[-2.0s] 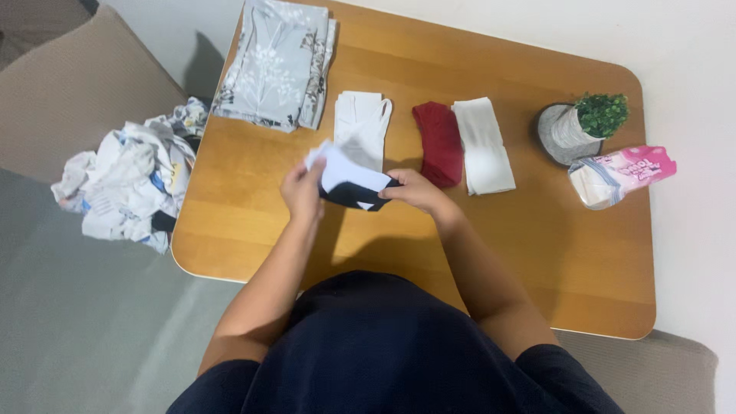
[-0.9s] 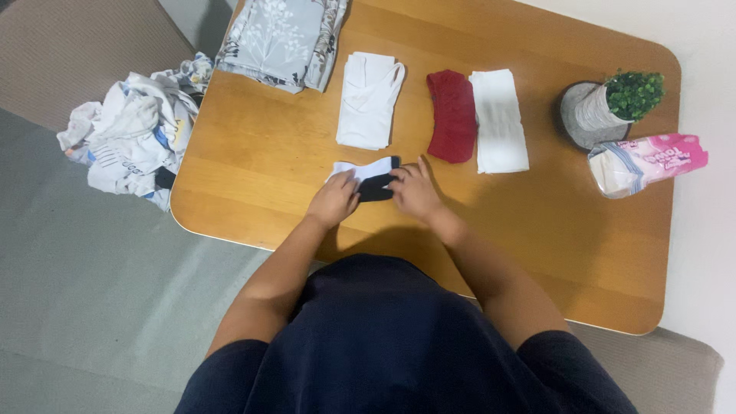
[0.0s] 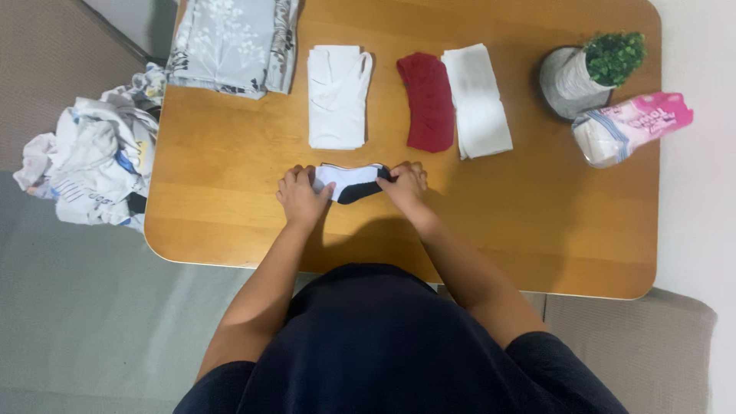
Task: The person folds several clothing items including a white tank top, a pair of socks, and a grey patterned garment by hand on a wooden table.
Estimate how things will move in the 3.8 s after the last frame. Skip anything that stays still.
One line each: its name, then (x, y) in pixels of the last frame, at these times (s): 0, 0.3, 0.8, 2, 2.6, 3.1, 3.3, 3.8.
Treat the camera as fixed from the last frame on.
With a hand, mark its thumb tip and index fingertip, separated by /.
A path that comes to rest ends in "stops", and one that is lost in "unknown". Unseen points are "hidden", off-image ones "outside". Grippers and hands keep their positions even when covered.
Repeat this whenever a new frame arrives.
white and black pair of socks: (352, 182) (348, 184) (350, 186) (350, 186) (261, 196) (236, 192) (257, 182) (269, 173)
grey bear-print pillowcase: (124, 149) (124, 149) (124, 149) (124, 149) (124, 149) (124, 149) (124, 149) (89, 162)
left hand: (331, 187)/(313, 172) (343, 187)/(325, 171) (344, 191)/(333, 180) (343, 194)/(345, 191) (246, 196)/(242, 195) (160, 190)/(158, 188) (164, 206)/(154, 208) (52, 162)/(56, 163)
right hand: (381, 181)/(394, 178) (366, 198)/(365, 191) (362, 192)/(370, 177) (347, 190)/(354, 182) (275, 190)/(261, 185) (230, 194)/(230, 189) (247, 165)/(246, 164) (127, 171)/(107, 142)

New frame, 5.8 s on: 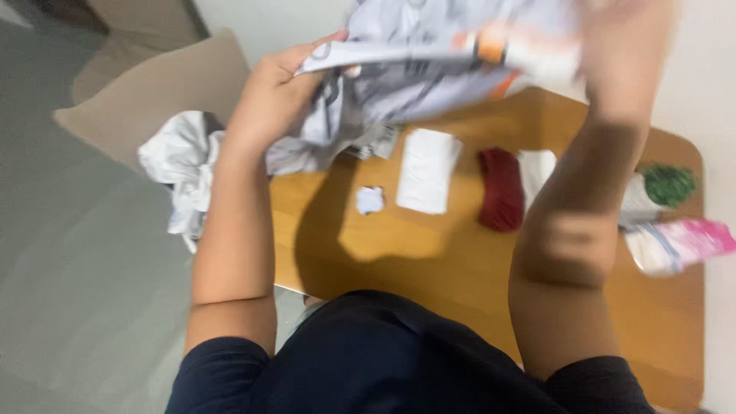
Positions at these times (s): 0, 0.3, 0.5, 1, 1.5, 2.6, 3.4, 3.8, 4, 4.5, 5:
grey bear-print pillowcase: (420, 71) (427, 208) (430, 212) (408, 192) (400, 232) (471, 197) (483, 199) (491, 197) (482, 201) (522, 152) (503, 153)
left hand: (332, 68)/(345, 59) (426, 142)/(404, 150) (403, 164)/(396, 158) (453, 179)/(457, 149) (474, 183)/(484, 161) (477, 160)/(487, 154) (498, 152)/(472, 143) (502, 187)/(508, 173) (515, 185)/(521, 194) (496, 110)/(490, 115) (505, 127)/(517, 132)

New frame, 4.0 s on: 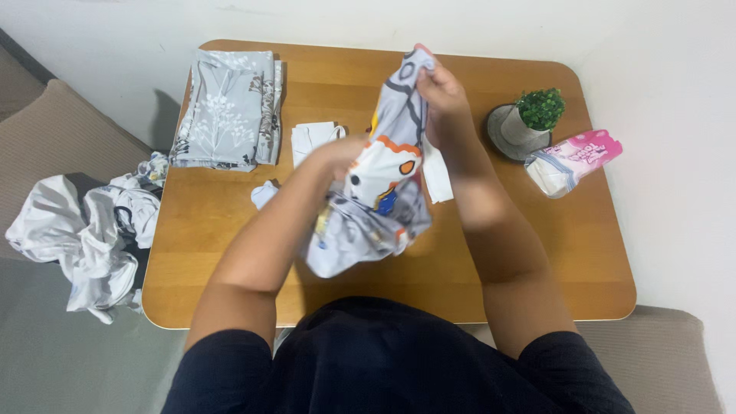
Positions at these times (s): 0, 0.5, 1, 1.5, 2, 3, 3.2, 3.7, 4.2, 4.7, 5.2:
grey bear-print pillowcase: (379, 173) (393, 114) (374, 121) (379, 125) (437, 116) (388, 107) (379, 103) (354, 102) (382, 151) (383, 162) (384, 172)
left hand: (401, 148)/(412, 154) (353, 82)/(351, 89) (367, 96)/(383, 98) (391, 135)/(371, 82) (415, 147)/(413, 140) (271, 58)/(290, 54) (268, 78)/(253, 67) (159, 18)/outside (141, 19)/(140, 25) (314, 120)/(309, 109) (339, 185)/(335, 195)
right hand: (422, 73)/(410, 54) (481, 49)/(476, 50) (446, 47)/(435, 50) (399, 139)/(397, 127) (498, 67)/(476, 51) (553, 33)/(544, 28) (554, 16)/(548, 25) outside (647, 19)/(637, 26) (446, 90)/(469, 66) (336, 152)/(348, 144)

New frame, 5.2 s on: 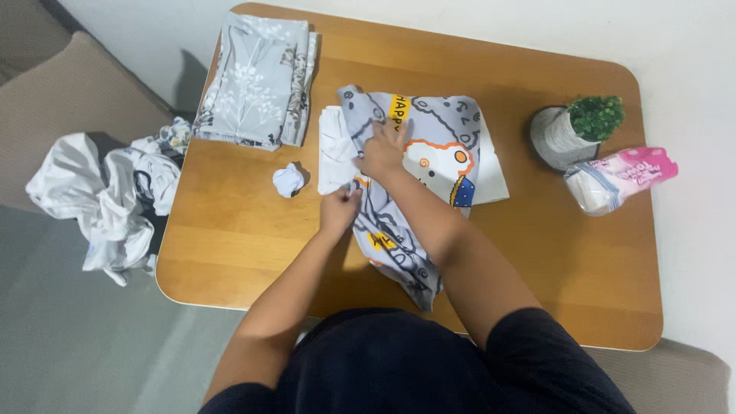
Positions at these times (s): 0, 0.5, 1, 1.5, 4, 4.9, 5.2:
grey bear-print pillowcase: (408, 184) (392, 199) (391, 166) (408, 165) (402, 223) (394, 173) (391, 169)
left hand: (358, 193)/(353, 202) (318, 276)/(320, 274) (318, 187)/(285, 153) (286, 151)/(278, 138) (214, 389)/(226, 371) (318, 102)/(305, 74) (330, 181)/(320, 167)
right hand: (360, 155)/(373, 148) (403, 113)/(407, 102) (389, 240)/(396, 219) (529, 205)/(539, 194) (637, 359)/(655, 351) (470, 153)/(498, 131) (470, 216)/(481, 221)

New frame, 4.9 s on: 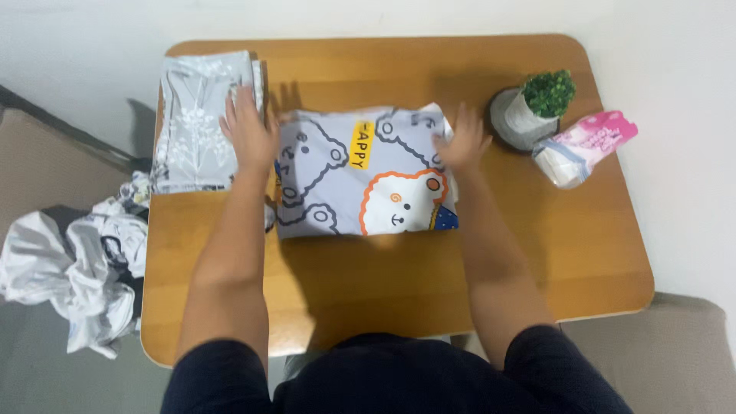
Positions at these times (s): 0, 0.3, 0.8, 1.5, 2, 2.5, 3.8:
grey bear-print pillowcase: (366, 173) (362, 169) (364, 168) (319, 171) (313, 147) (204, 139) (216, 119)
white whale-print U-shaped cover: (57, 270) (57, 270) (57, 270) (57, 270) (57, 270) (57, 270) outside
left hand: (272, 118)/(252, 92) (302, 195)/(289, 182) (358, 197)/(361, 185) (296, 225)/(290, 221) (275, 202)/(262, 190) (196, 194)/(182, 193) outside
right hand: (437, 139)/(460, 111) (449, 200)/(462, 202) (419, 177)/(424, 175) (341, 150)/(345, 147) (352, 94)/(349, 86) (246, 94)/(258, 82) (136, 180)/(117, 143)

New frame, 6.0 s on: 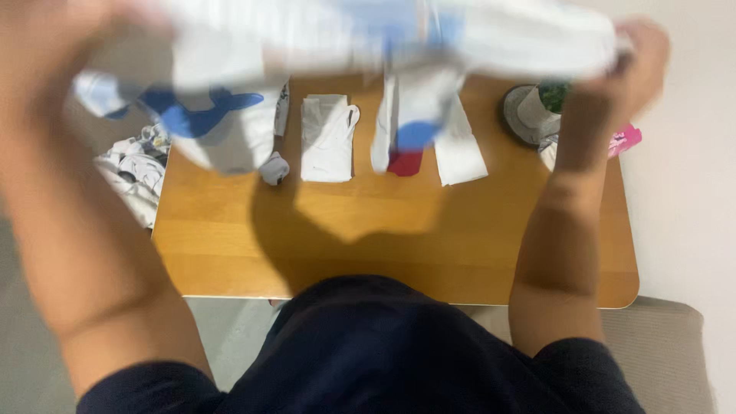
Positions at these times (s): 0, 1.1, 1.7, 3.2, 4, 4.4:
white whale-print U-shaped cover: (357, 46) (341, 220) (297, 205) (278, 189) (258, 160) (280, 156)
right hand: (603, 54)/(604, 40) (440, 178)/(440, 180) (364, 185)/(361, 168) (366, 266)/(361, 255) (396, 208)/(399, 206) (476, 188)/(478, 174)

